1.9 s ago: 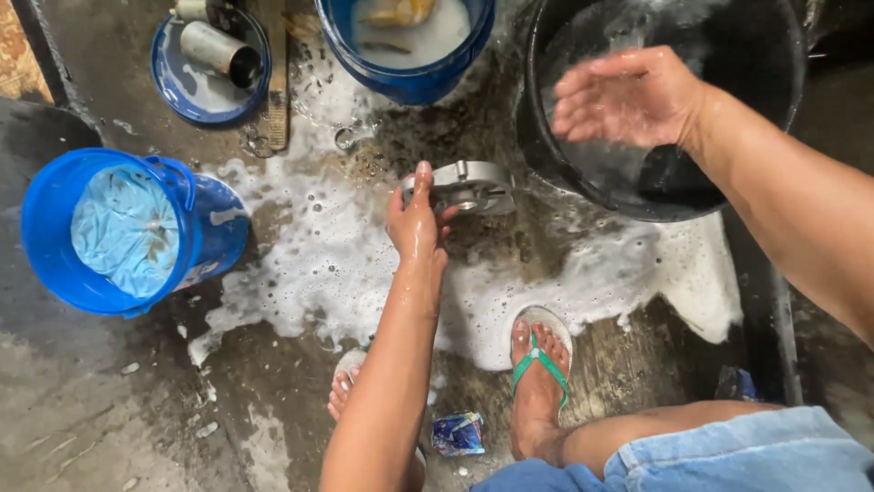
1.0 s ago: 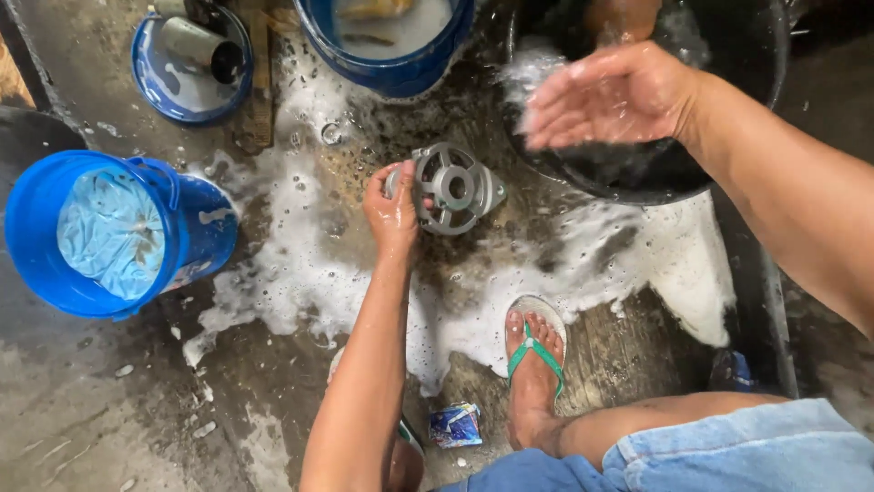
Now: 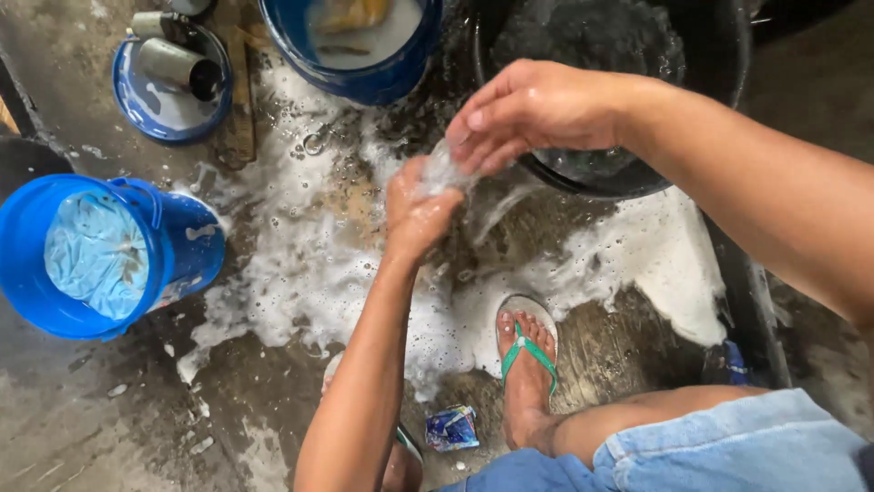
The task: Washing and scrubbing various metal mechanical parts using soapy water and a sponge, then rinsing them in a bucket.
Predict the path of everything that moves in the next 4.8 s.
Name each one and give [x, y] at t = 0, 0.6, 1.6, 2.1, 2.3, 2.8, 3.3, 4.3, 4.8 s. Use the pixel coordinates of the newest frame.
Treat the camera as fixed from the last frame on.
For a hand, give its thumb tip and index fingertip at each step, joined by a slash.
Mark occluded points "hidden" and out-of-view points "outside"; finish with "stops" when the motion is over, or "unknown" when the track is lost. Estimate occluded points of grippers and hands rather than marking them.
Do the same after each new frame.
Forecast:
silver spoked metal housing: [444, 175] [444, 186] [659, 89] [658, 81] [658, 78] [657, 71] [649, 73] [633, 77] [619, 76]
left hand: [454, 197]/[447, 165] [414, 232]/[419, 199] [653, 41]/[630, 20] [542, 109]/[538, 103] [544, 101]/[538, 96] outside/[603, 18] [566, 50]/[547, 69] [566, 6]/[579, 51] [558, 86]/[545, 88]
right hand: [481, 120]/[458, 138] [566, 81]/[543, 109] [691, 56]/[674, 32] [572, 133]/[573, 117] [585, 121]/[583, 108] [694, 43]/[660, 25] [592, 149]/[584, 127] [632, 82]/[634, 73] [594, 102]/[602, 96]

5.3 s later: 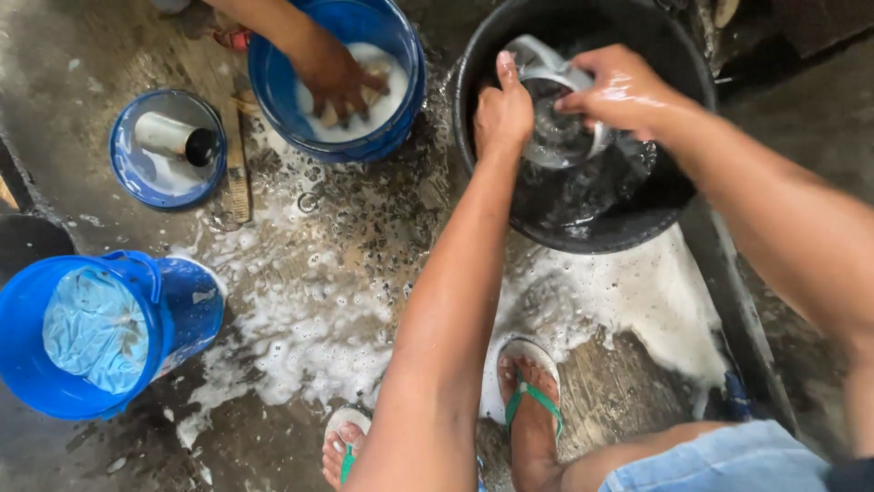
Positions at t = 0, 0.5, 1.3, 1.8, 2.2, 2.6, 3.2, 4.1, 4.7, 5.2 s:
silver spoked metal housing: [560, 107] [558, 118] [569, 111] [576, 128] [588, 124] [604, 118] [587, 105] [562, 86] [580, 100] [523, 171]
left hand: [504, 57]/[506, 99] [516, 73]/[521, 104] [507, 56]/[515, 93] [548, 139]/[525, 126] [556, 165]/[547, 153] [536, 62]/[531, 89] [554, 124]/[540, 123] [536, 97]/[528, 102] [540, 69]/[528, 76] [470, 112]/[501, 77]
right hand: [569, 106]/[563, 95] [583, 70]/[589, 75] [598, 76]/[598, 90] [597, 116]/[588, 113] [588, 138]/[597, 134] [642, 96]/[622, 95] [580, 111]/[583, 99] [570, 69]/[576, 53] [577, 114]/[580, 99] [560, 113]/[553, 98]

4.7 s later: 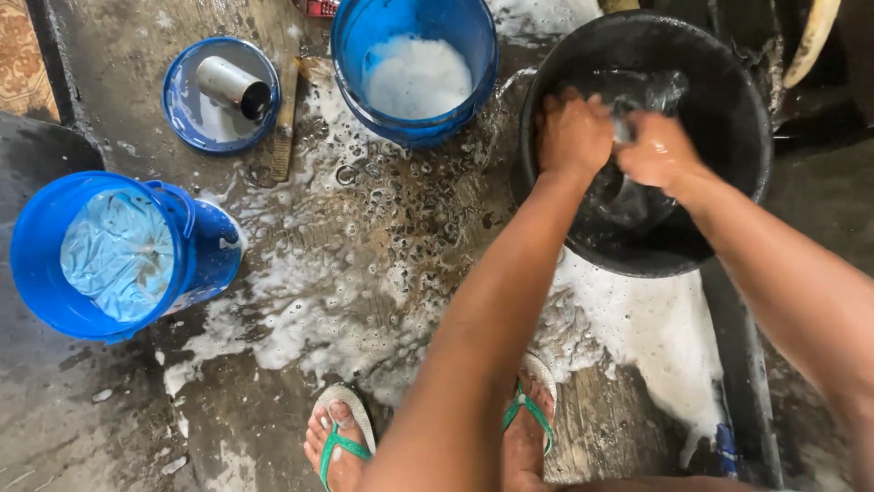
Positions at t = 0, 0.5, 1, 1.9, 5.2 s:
silver spoked metal housing: [625, 137] [575, 199] [426, 258] [476, 274] outside
left hand: [594, 99]/[579, 104] [538, 129]/[569, 100] [358, 219]/[444, 200] [441, 255]/[464, 243] [220, 69]/[228, 64]
right hand: [617, 149]/[622, 135] [630, 145]/[624, 129] [616, 135]/[604, 149] [629, 130]/[620, 136] unknown

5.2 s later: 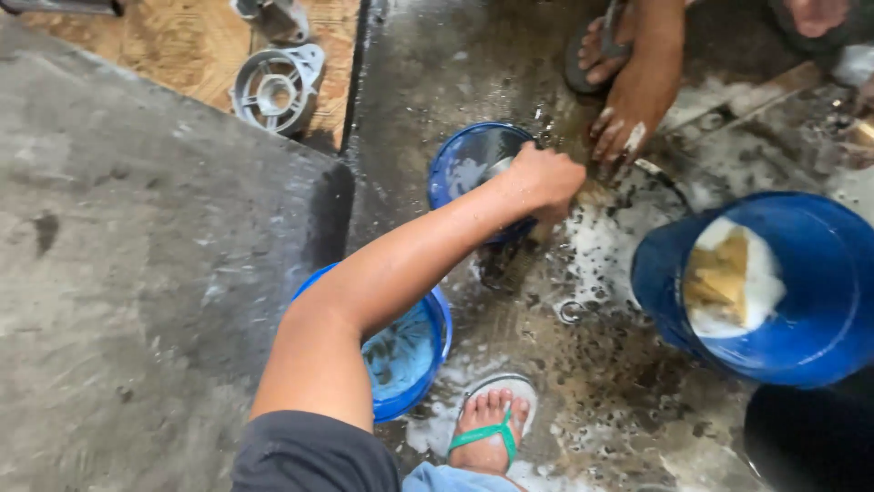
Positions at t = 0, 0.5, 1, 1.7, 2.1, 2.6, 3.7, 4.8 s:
small brass cylindrical part: hidden hidden [870, 180] [870, 180] [813, 192] [735, 207] [574, 205] [640, 401]
red-handled wire brush: [650, 154] [650, 154] [650, 154] [650, 154] [650, 154] [650, 154] [560, 179] [800, 366]
left hand: [551, 204]/[557, 198] [491, 197]/[505, 190] [612, 192]/[617, 185] [709, 178]/[719, 163] [785, 230]/[787, 194] [771, 211]/[804, 140] [597, 201]/[579, 209] [646, 351]/[648, 356]

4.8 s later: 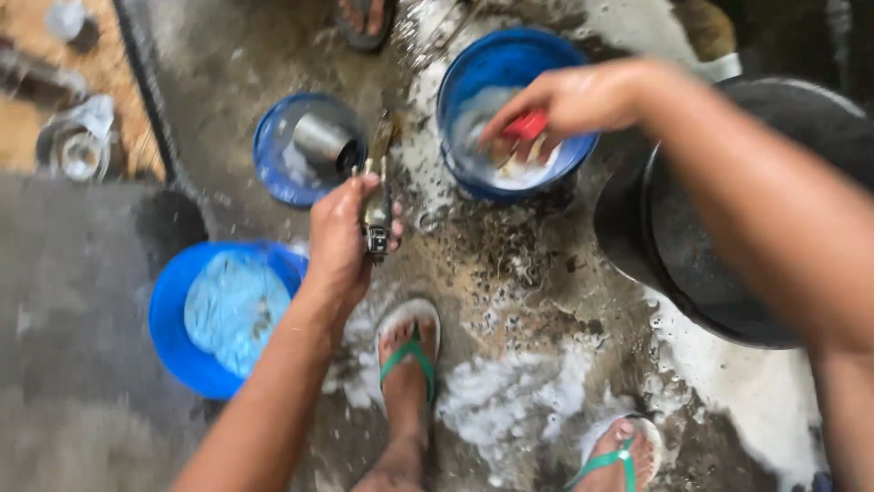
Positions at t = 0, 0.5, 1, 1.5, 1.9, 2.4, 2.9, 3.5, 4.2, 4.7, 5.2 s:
small brass cylindrical part: [376, 219] [406, 356] [435, 284] [491, 306] [492, 327] [503, 319] [508, 319] [498, 317] [504, 316] [500, 295] [514, 311]
red-handled wire brush: [524, 128] [513, 159] [484, 150] [555, 316] [541, 310] [485, 340] [488, 341] [485, 336] [550, 318] [521, 310] [495, 334]
left hand: [365, 183]/[381, 187] [420, 327]/[423, 358] [455, 289]/[424, 270] [479, 289]/[484, 293] [470, 297]/[501, 313] [484, 302]/[497, 290] [522, 326]/[504, 295] [512, 319]/[489, 292] [481, 297]/[494, 282] [472, 274]/[483, 263] [511, 326]/[526, 312]
right hand: [566, 136]/[488, 143] [491, 141]/[496, 133] [515, 137]/[488, 125] [588, 335]/[586, 304] [562, 308]/[578, 326] [516, 340]/[535, 331] [528, 342]/[535, 329] [533, 337]/[546, 330] [582, 326]/[597, 322] [553, 306]/[556, 298] [578, 344]/[592, 339]

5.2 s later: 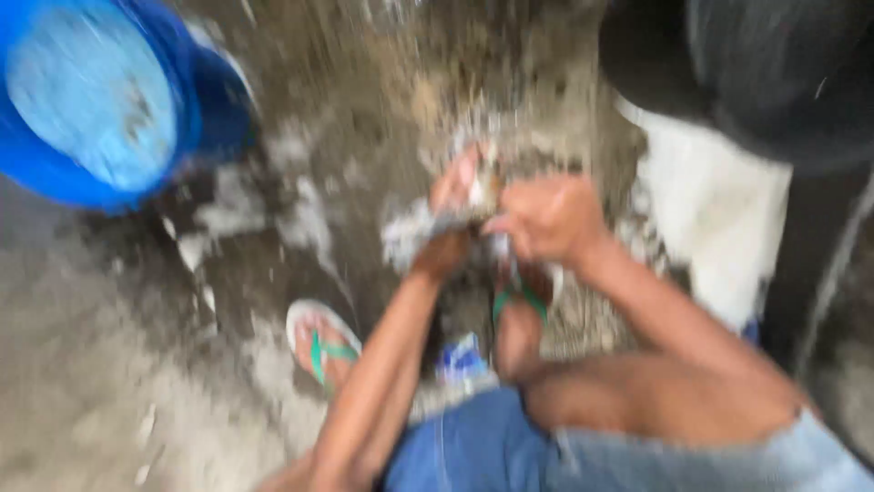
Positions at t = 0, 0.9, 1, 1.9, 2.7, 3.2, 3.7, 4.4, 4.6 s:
small brass cylindrical part: [483, 191] [460, 185] [479, 232] [479, 209] [455, 210] [465, 210] [464, 202] [474, 211] [465, 206]
red-handled wire brush: [464, 219] [491, 189] [537, 216] [524, 204] [508, 194] [473, 185] [521, 193] [489, 181] [532, 213]
left hand: [475, 208]/[493, 194] [440, 162]/[463, 148] [449, 158]/[467, 137] [462, 179]/[486, 165] [439, 184]/[460, 175] [463, 192]/[473, 177] [447, 178]/[468, 166] [456, 206]/[469, 195] [446, 184]/[471, 174]
right hand: [547, 243]/[559, 239] [510, 189]/[526, 198] [520, 185]/[539, 192] [544, 217]/[562, 217] [529, 205]/[560, 219] [494, 197]/[530, 212] [536, 209]/[566, 227] [513, 201]/[544, 221] [551, 231]/[570, 252]

